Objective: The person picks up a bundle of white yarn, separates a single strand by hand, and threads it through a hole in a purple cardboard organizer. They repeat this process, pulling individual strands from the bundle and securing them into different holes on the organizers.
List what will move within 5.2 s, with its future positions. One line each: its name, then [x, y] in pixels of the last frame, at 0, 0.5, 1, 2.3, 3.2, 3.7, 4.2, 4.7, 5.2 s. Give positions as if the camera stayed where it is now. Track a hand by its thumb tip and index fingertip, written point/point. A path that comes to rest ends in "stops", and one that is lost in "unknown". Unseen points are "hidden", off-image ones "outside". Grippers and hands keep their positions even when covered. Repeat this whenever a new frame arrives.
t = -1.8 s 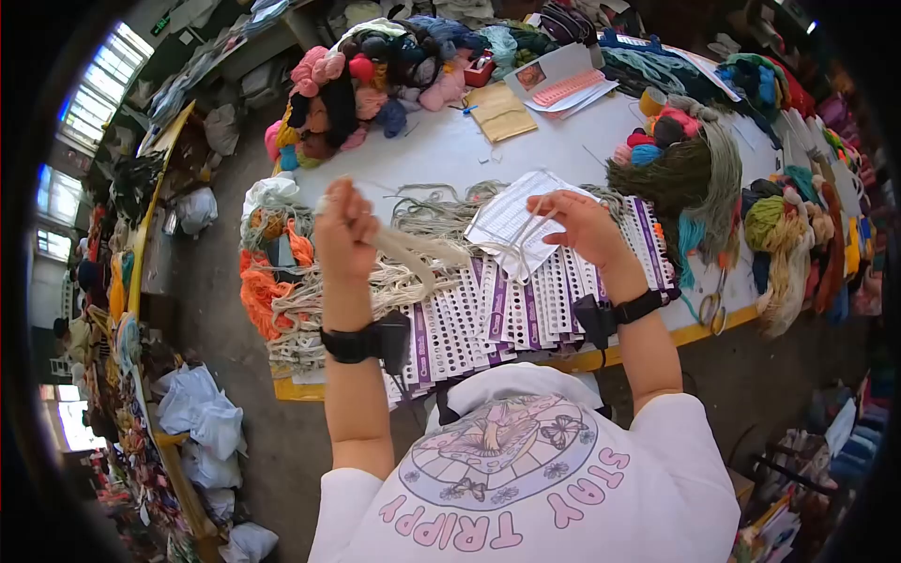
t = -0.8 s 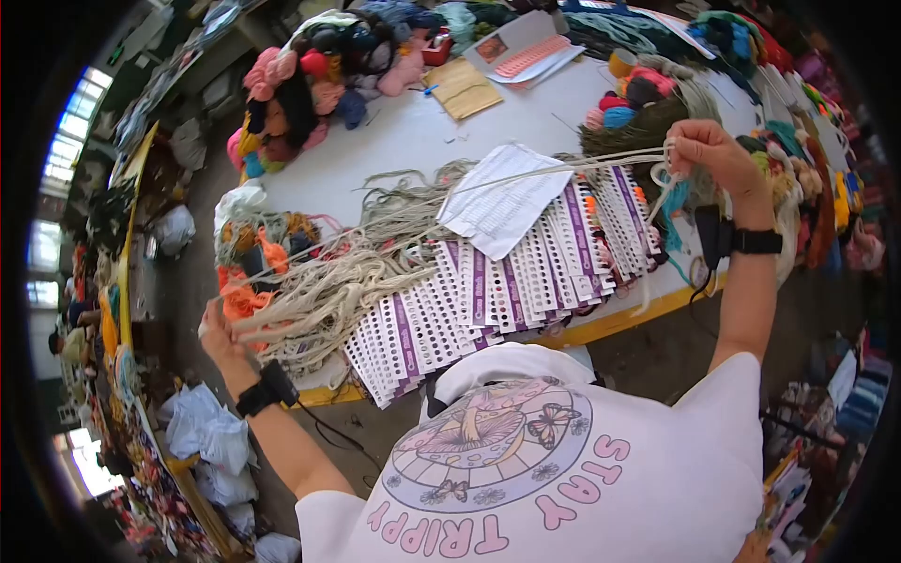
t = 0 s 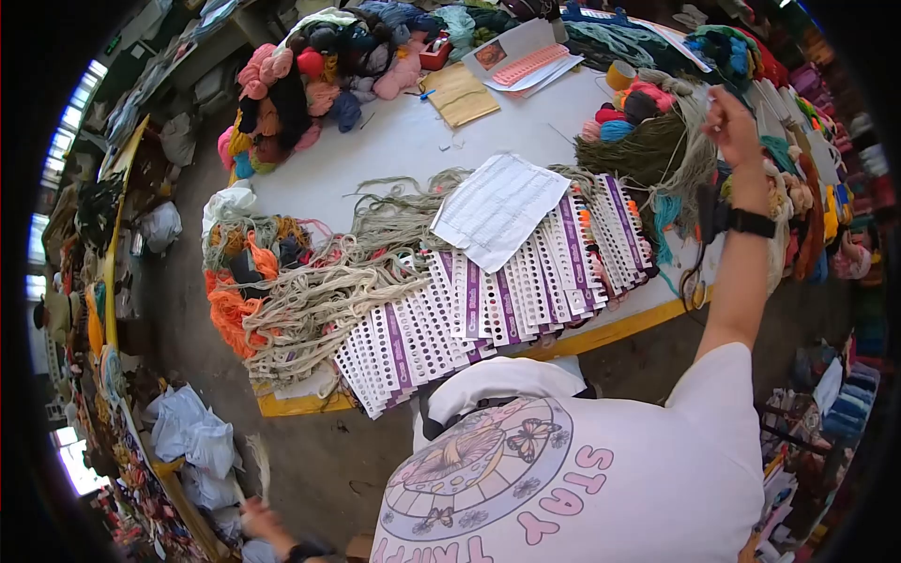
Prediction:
bundle of white yarn: [259, 464] hidden hidden [247, 347] [357, 320] [362, 321] [292, 306] [355, 300] [364, 301]
white yarn strand: [690, 148] [598, 190] [538, 196] [391, 257] [417, 270] [455, 266] [579, 215] [522, 247] [523, 254]
left hand: [248, 504]/[258, 503] [394, 471]/[404, 471] [398, 487]/[408, 485] [347, 290]/[392, 278] [371, 288]/[409, 276] [317, 273]/[368, 260] [348, 281]/[362, 290] [438, 261]/[440, 261] [429, 271]/[431, 268]
right hand: [719, 89]/[708, 91] [637, 121]/[626, 123] [548, 125]/[536, 131] [375, 298]/[362, 292] [428, 291]/[411, 286] [466, 262]/[462, 261] [509, 212]/[500, 217] [439, 254]/[431, 264] [442, 258]/[447, 258]

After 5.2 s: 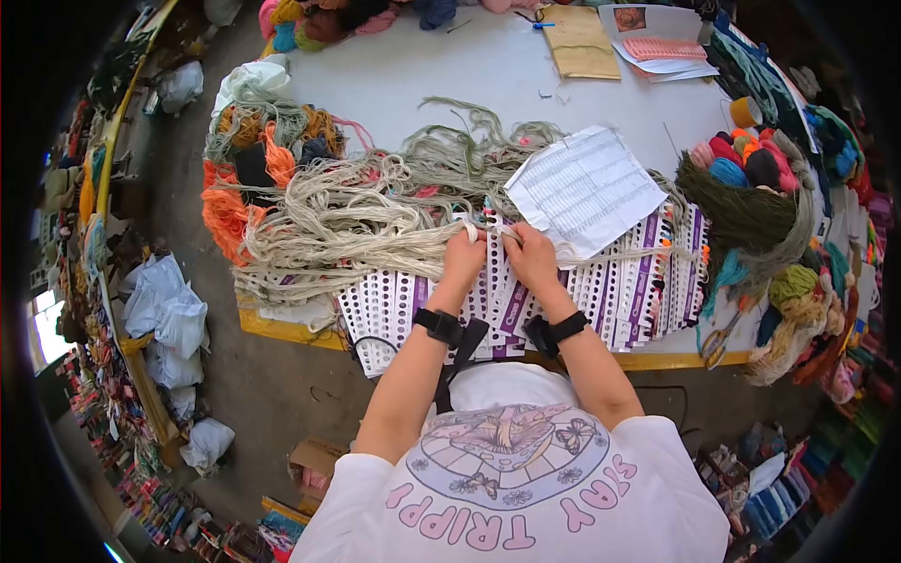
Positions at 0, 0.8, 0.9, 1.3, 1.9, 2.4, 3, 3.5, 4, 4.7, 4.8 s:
bundle of white yarn: [394, 251] [391, 245] [392, 243] [395, 244] [158, 267] [100, 250] [170, 409] [521, 429] [513, 416] [499, 410] [498, 409]
white yarn strand: [591, 259] [588, 257] [590, 257] [585, 253] [418, 229] [418, 229] [418, 229] hidden hidden hidden hidden
white yarn strand: hidden hidden hidden hidden hidden hidden hidden hidden [569, 398] [585, 385] [584, 383]
left hand: [485, 241]/[488, 237] [472, 226]/[478, 230] [470, 227]/[477, 231] [497, 253]/[495, 247] [62, 235]/[79, 209] unknown
right hand: [508, 235]/[513, 236] [507, 239]/[512, 236] [506, 239]/[511, 239] [503, 236]/[508, 237] [492, 257]/[511, 223] [497, 256]/[509, 231] [488, 267]/[490, 253] [591, 398]/[567, 370] [623, 376]/[590, 360] [606, 398]/[592, 370] [605, 395]/[592, 370]

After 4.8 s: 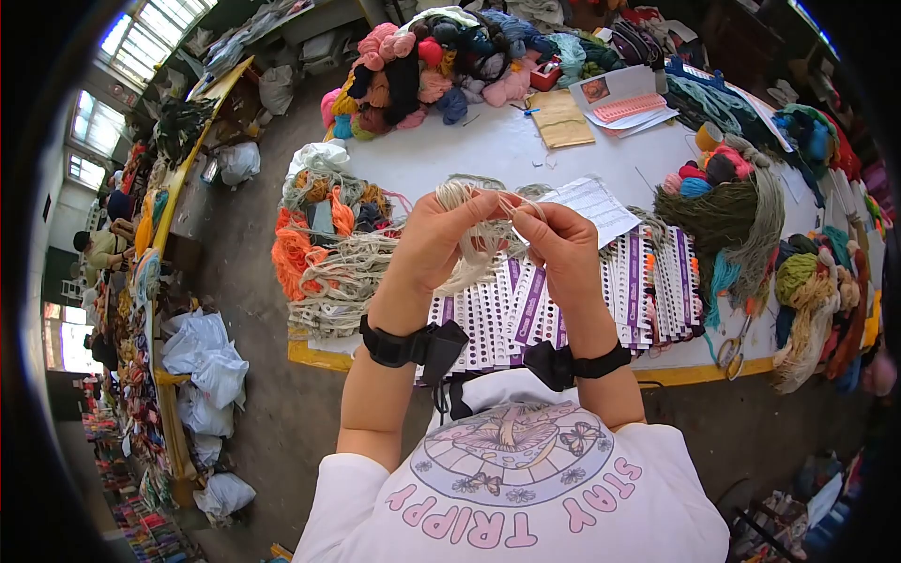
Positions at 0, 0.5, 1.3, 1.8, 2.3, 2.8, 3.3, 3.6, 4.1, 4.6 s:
bundle of white yarn: [467, 232] [476, 244] [444, 245] [372, 277] [415, 266] [452, 271] [429, 248] [459, 254] [459, 262] [446, 266]
white yarn strand: [510, 214] [520, 210] [528, 236] [671, 285] [620, 273] [611, 265] [609, 265] [598, 267] [601, 273] [594, 271]
left hand: [487, 188]/[504, 197] [478, 182]/[510, 200] [384, 188]/[388, 198] [225, 266]/[225, 262] [478, 255]/[489, 270] [529, 291]/[517, 297] [491, 230]/[485, 228] [528, 257]/[529, 259] [521, 261]/[521, 268] [509, 263]/[512, 271]
right hand: [523, 218]/[514, 210] [502, 224]/[499, 221] [587, 206]/[570, 231] [769, 290]/[771, 290] [542, 272]/[548, 273] [537, 250]/[541, 251] [542, 239]/[536, 250] [537, 243]/[524, 255] [535, 253]/[535, 258] [529, 258]/[532, 256]

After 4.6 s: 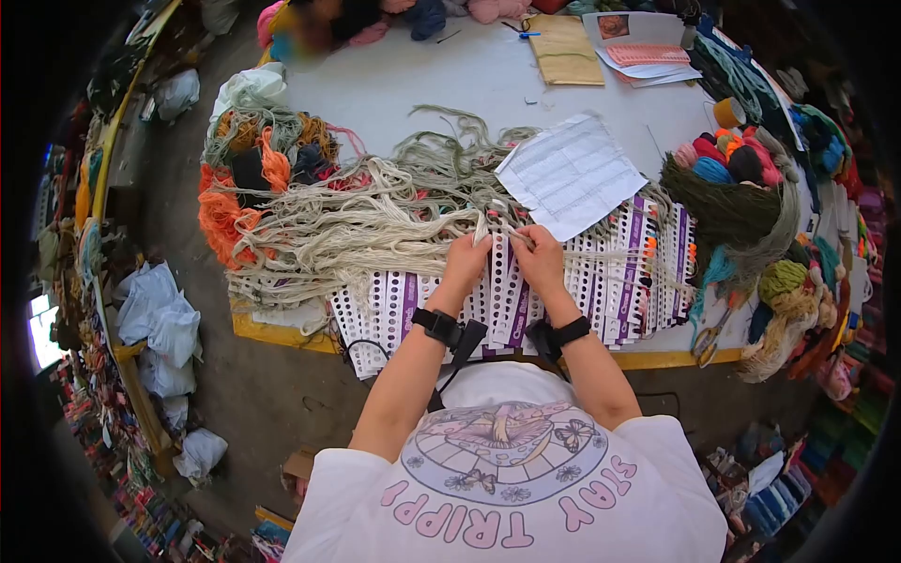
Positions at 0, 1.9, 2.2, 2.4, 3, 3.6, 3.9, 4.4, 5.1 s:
bundle of white yarn: [408, 236] [415, 230] [381, 216] [308, 209] [441, 299] [473, 304] [490, 314] [495, 309] [476, 313]
white yarn strand: [591, 255] [594, 261] [455, 237] [427, 236] hidden hidden hidden hidden hidden
white yarn strand: hidden hidden hidden hidden hidden [537, 246] [564, 266] [564, 256] [557, 276]
left hand: [490, 238]/[493, 246] [499, 255]/[503, 254] [390, 199]/[392, 208] [260, 196]/[266, 197] [415, 230]/[497, 210] [455, 229]/[537, 232] [478, 243]/[552, 237] [488, 246]/[549, 229] [470, 233]/[530, 242]
right hand: [518, 237]/[520, 233] [513, 242]/[511, 249] [497, 269]/[512, 229] [498, 268]/[512, 223] [471, 260]/[459, 246] [563, 262]/[544, 254] [534, 277]/[524, 265] [544, 271]/[529, 266] [536, 291]/[522, 283]

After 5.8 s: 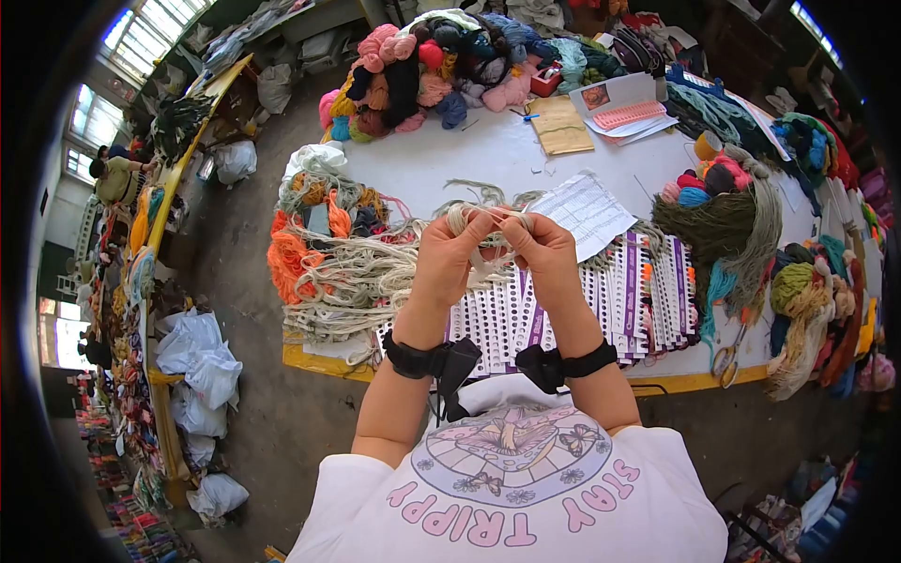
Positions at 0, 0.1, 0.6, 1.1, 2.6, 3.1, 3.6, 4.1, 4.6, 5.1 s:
bundle of white yarn: [467, 236] [468, 236] [467, 236] [431, 245] [451, 269] [450, 276] [451, 272] [442, 265] [460, 271] [428, 255]
white yarn strand: [518, 220] [518, 219] [514, 220] [538, 237] [618, 280] [617, 283] [611, 281] [611, 282] [614, 281] [564, 280]
left hand: [484, 215]/[495, 215] [480, 215]/[491, 217] [474, 213]/[484, 218] [364, 218]/[371, 210] [534, 272]/[537, 272] [528, 285]/[524, 287] [530, 276]/[534, 279] [510, 266]/[515, 269] [538, 284]/[535, 285] [469, 263]/[465, 273]
right hand: [506, 224]/[501, 228] [508, 224]/[503, 229] [506, 229]/[501, 229] [602, 216]/[591, 224] [540, 269]/[536, 267] [543, 264]/[546, 267] [542, 275]/[545, 274] [540, 277]/[543, 276] [541, 274]/[544, 282] [516, 296]/[537, 269]

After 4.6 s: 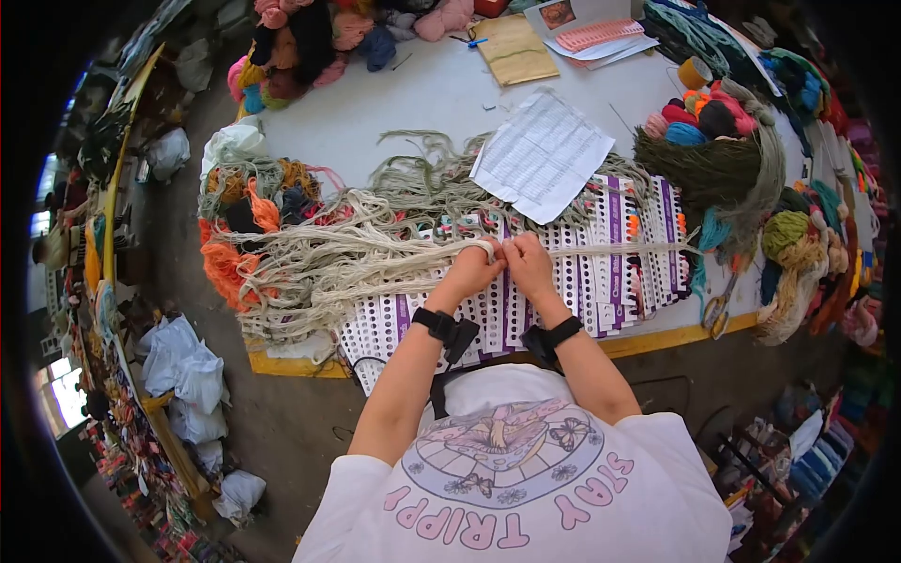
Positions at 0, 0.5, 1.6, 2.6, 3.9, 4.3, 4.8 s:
bundle of white yarn: [408, 256] [366, 246] [254, 276] [414, 338] [428, 330] [442, 337] [443, 331]
white yarn strand: [598, 249] [536, 249] [390, 256] hidden hidden hidden hidden
white yarn strand: hidden hidden hidden [449, 286] [478, 289] [471, 275] [488, 280]
left hand: [505, 259]/[501, 260] [417, 245]/[414, 258] [212, 262]/[229, 252] [350, 272]/[450, 270] [368, 281]/[462, 253] [410, 297]/[486, 258] [401, 278]/[482, 267]
right hand: [507, 245]/[511, 252] [480, 277]/[502, 238] [468, 268]/[499, 231] [487, 292]/[473, 285] [498, 288]/[483, 274] [456, 307]/[448, 293] [458, 303]/[446, 296]

